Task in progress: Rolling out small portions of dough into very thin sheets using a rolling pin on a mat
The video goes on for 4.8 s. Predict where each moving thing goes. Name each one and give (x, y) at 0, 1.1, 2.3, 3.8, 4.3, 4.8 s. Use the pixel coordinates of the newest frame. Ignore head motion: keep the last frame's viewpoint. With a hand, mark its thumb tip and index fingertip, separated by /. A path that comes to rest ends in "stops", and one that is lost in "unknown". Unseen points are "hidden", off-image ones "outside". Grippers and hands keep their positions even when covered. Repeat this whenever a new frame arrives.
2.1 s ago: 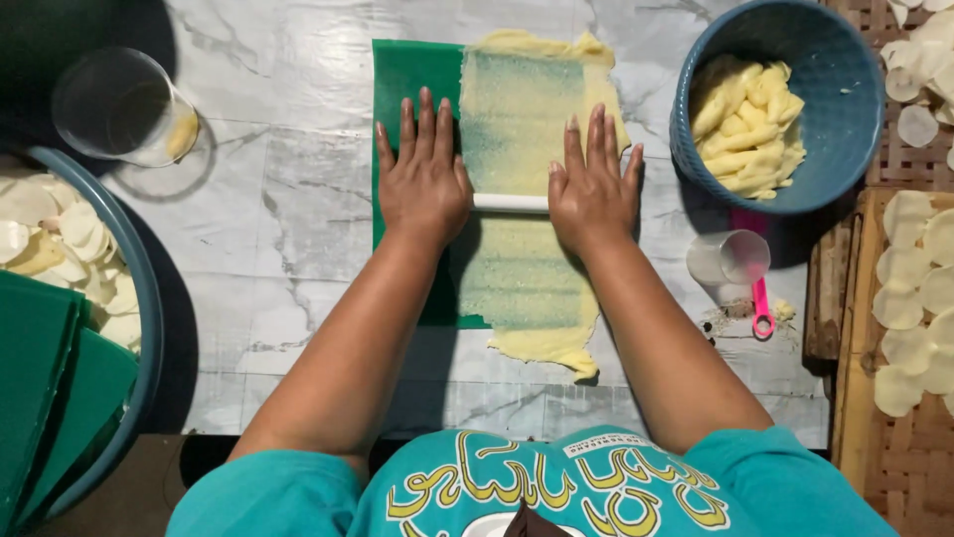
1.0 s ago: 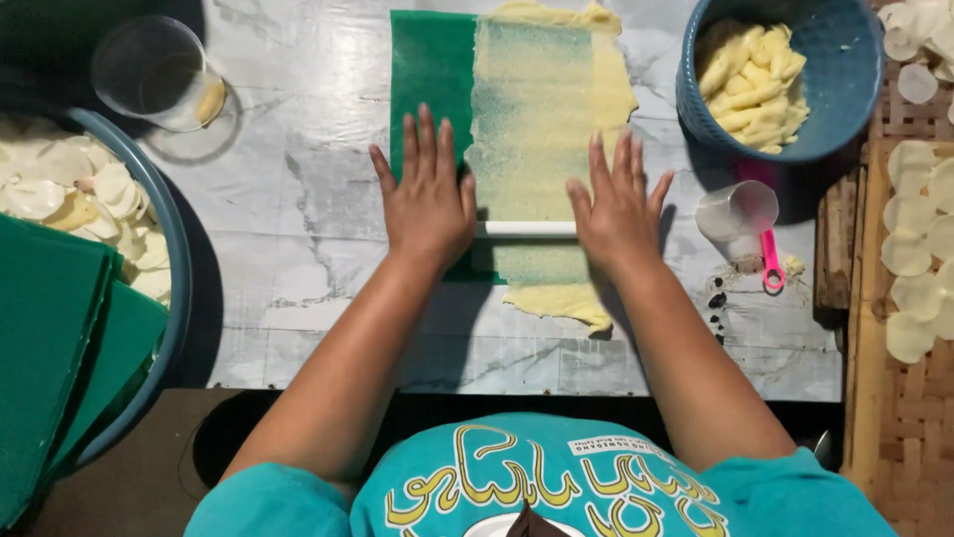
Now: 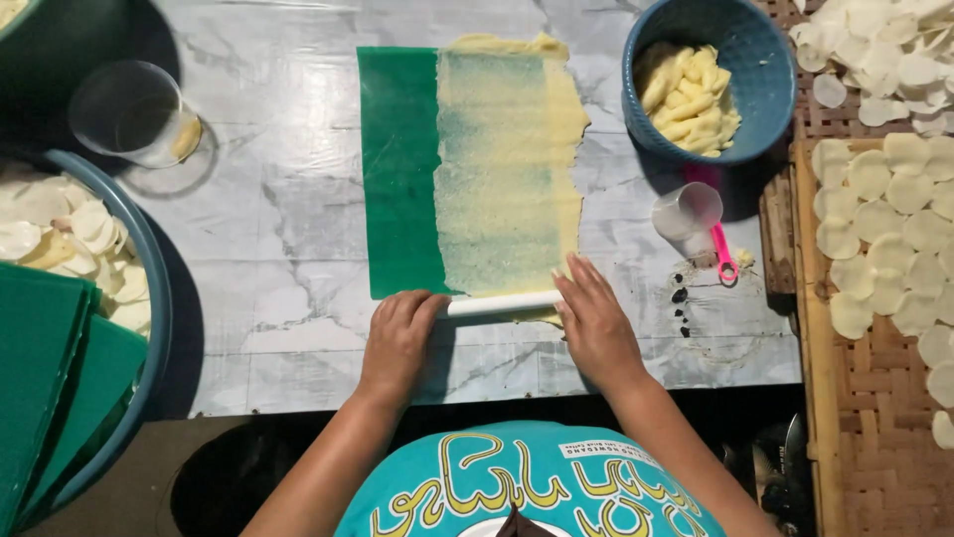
white rolling pin: (499, 304) (495, 88) (498, 11) (371, 185) stops
pink spatula: (717, 231) (717, 231) (717, 231) (734, 199) (624, 266) (549, 250)
strip of yellow dough: (534, 318) (534, 318) (534, 318) (534, 318) (534, 318) (538, 262)
left hand: (434, 317)/(447, 295) outside (491, 37)/(469, 2) (373, 199)/(357, 174) stops
right hand: (555, 304)/(553, 275) (519, 24)/outside outside (731, 229)/(740, 210) (632, 285)/(628, 269) (560, 249)/(561, 253)

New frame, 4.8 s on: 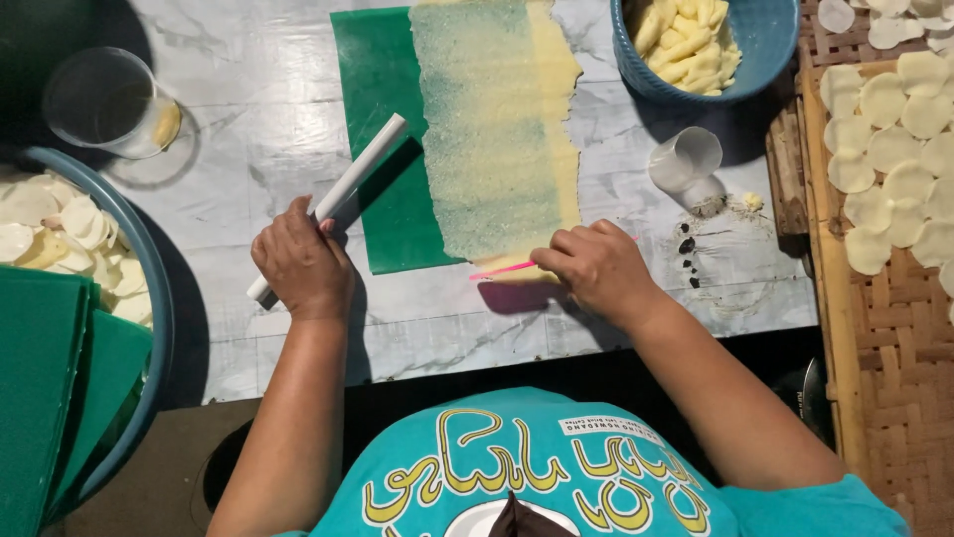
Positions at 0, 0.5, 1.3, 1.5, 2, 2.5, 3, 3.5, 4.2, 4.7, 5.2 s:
white rolling pin: (326, 207) (328, 204) (326, 205) (322, 205) (318, 206) (322, 205) (324, 215) (308, 204) (336, 213) (408, 184) (411, 242)
pink spatula: (534, 265) (609, 260) (641, 230) (641, 230) (641, 230) (641, 230) (616, 211) (628, 226) stops
strip of yellow dough: (525, 274) (546, 273) (541, 277) (501, 290) (419, 202) (427, 205) (436, 214) (422, 202) (369, 190) stops
left hand: (332, 219)/(307, 200) (332, 218)/(307, 201) (329, 218)/(303, 200) (328, 218)/(301, 199) (323, 220)/(294, 198) (326, 221)/(299, 199) (328, 226)/(307, 205) (307, 228)/(293, 205) (332, 230)/(321, 206) (400, 144)/(365, 99) (377, 260)/(382, 227)
right hand: (546, 260)/(548, 264) (618, 260)/(614, 261) (548, 309)/(556, 293) (509, 318)/(513, 305) (428, 250)/(434, 228) (432, 187)/(428, 170) (615, 231)/(626, 209) (442, 173)/(425, 156) (486, 98)/(473, 87) (438, 138)/(453, 89) (488, 259)/(472, 223)

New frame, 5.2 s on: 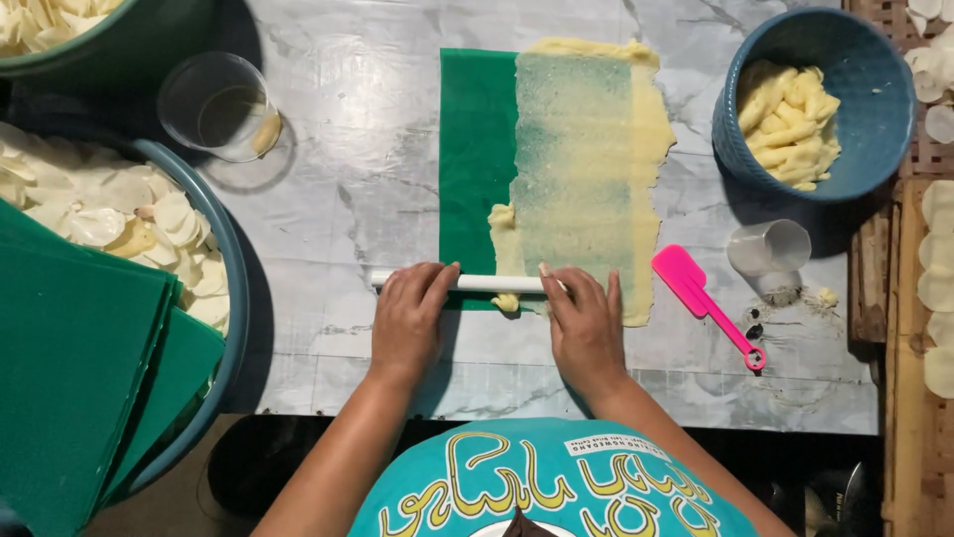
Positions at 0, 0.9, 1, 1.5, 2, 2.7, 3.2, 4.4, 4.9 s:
white rolling pin: (480, 282) (473, 220) (475, 242) (488, 280) (487, 259) (484, 271) (490, 297) (483, 239) (475, 267)
left hand: (446, 295)/(456, 265) (455, 238)/(457, 205) (460, 251)/(464, 229) (477, 272)/(482, 238) (466, 269)/(471, 247) (471, 249)/(462, 209) (458, 299)/(473, 284) (468, 201)/(444, 163) (442, 268)/(438, 227)
right hand: (549, 309)/(540, 272) (526, 243)/(530, 222) (539, 262)/(539, 238) (533, 294)/(553, 248) (538, 273)/(536, 250) (521, 268)/(541, 222) (552, 315)/(541, 288) (519, 238)/(539, 192) (524, 292)/(528, 254)

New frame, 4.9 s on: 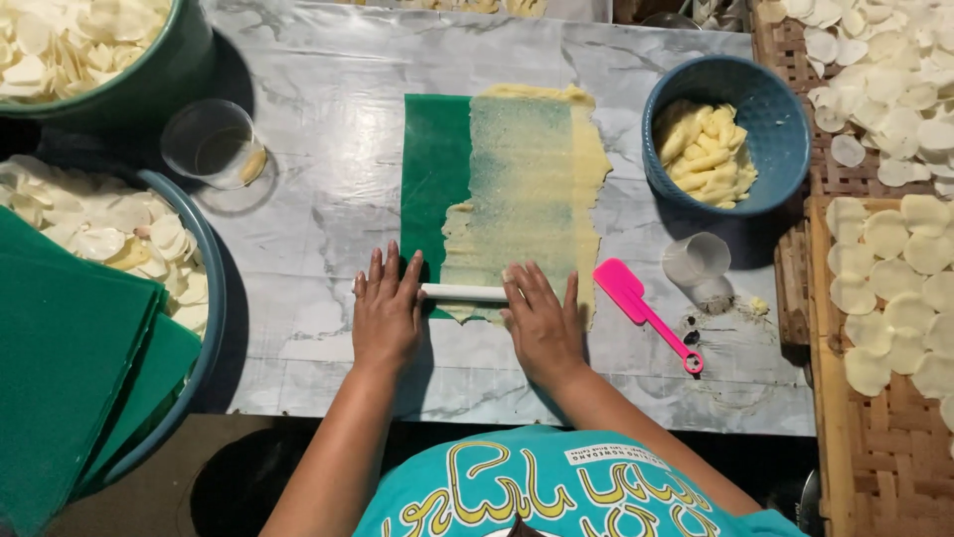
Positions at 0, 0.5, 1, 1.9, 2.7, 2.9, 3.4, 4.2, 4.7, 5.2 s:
white rolling pin: (455, 291) (458, 238) (467, 213) (488, 235) (482, 242) (484, 242) (482, 243) (474, 237) (483, 191) (487, 203)
small lump of yellow dough: hidden hidden hidden (749, 147) (525, 153) (490, 189) stops
left hand: (424, 293)/(420, 254) (439, 191)/(421, 148) (455, 157)/(425, 126) (470, 222)/(448, 184) (474, 248)/(452, 221) (473, 249)/(454, 222) (470, 248)/(455, 225) (453, 218)/(440, 208) (446, 173)/(439, 144) (450, 214)/(461, 173)
right hand: (501, 313)/(503, 277) (485, 224)/(508, 182) (541, 188)/(549, 167) (745, 153)/(756, 145) (538, 162)/(540, 151) (486, 220)/(499, 201) (487, 208)/(506, 212) (520, 260)/(520, 243) (508, 205)/(529, 166) (535, 221)/(528, 190)

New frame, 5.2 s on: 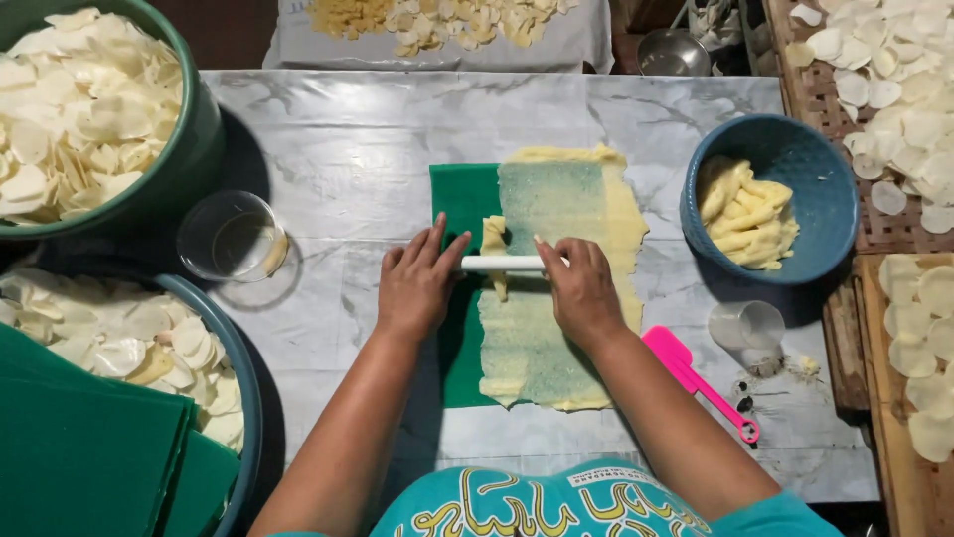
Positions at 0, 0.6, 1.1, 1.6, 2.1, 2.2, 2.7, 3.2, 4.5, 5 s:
white rolling pin: (496, 263) (498, 272) (492, 242) (485, 287) (490, 226) (485, 234) (486, 251) (486, 201) (496, 256) (488, 216)
left hand: (460, 276)/(467, 236) (462, 287)/(455, 243) (467, 216)/(447, 181) (462, 297)/(456, 264) (451, 229)/(462, 213) (449, 251)/(459, 221) (454, 239)/(440, 201) (437, 208)/(455, 193) (457, 276)/(445, 235) (454, 187)/(437, 152)
right hand: (547, 275)/(538, 246) (531, 295)/(545, 248) (516, 223)/(536, 181) (531, 306)/(534, 270) (534, 238)/(533, 196) (532, 259)/(534, 213) (522, 249)/(532, 205) (545, 210)/(525, 184) (523, 289)/(536, 239) (504, 191)/(528, 143)

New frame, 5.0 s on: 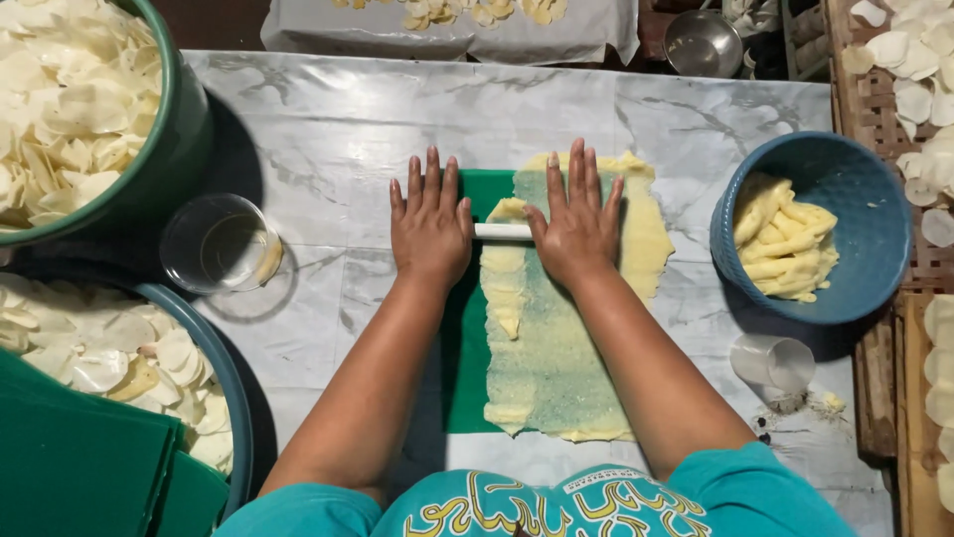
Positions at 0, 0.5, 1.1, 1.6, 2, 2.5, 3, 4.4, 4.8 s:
white rolling pin: (504, 231) (506, 253) (509, 321) (511, 336) (509, 323) (516, 207) (512, 205) (508, 219) (495, 191)
left hand: (470, 200)/(453, 161) (464, 193)/(436, 157) (468, 345)/(456, 300) (438, 341)/(451, 324) (486, 334)/(480, 308) (481, 219)/(494, 196) (483, 197)/(483, 165) (468, 237)/(468, 215) (458, 165)/(448, 133)
right hand: (522, 207)/(550, 157) (544, 187)/(574, 152) (553, 347)/(570, 297) (576, 348)/(566, 330) (556, 341)/(552, 319) (567, 223)/(550, 199) (532, 209)/(551, 169) (560, 224)/(553, 213) (515, 181)/(541, 137)

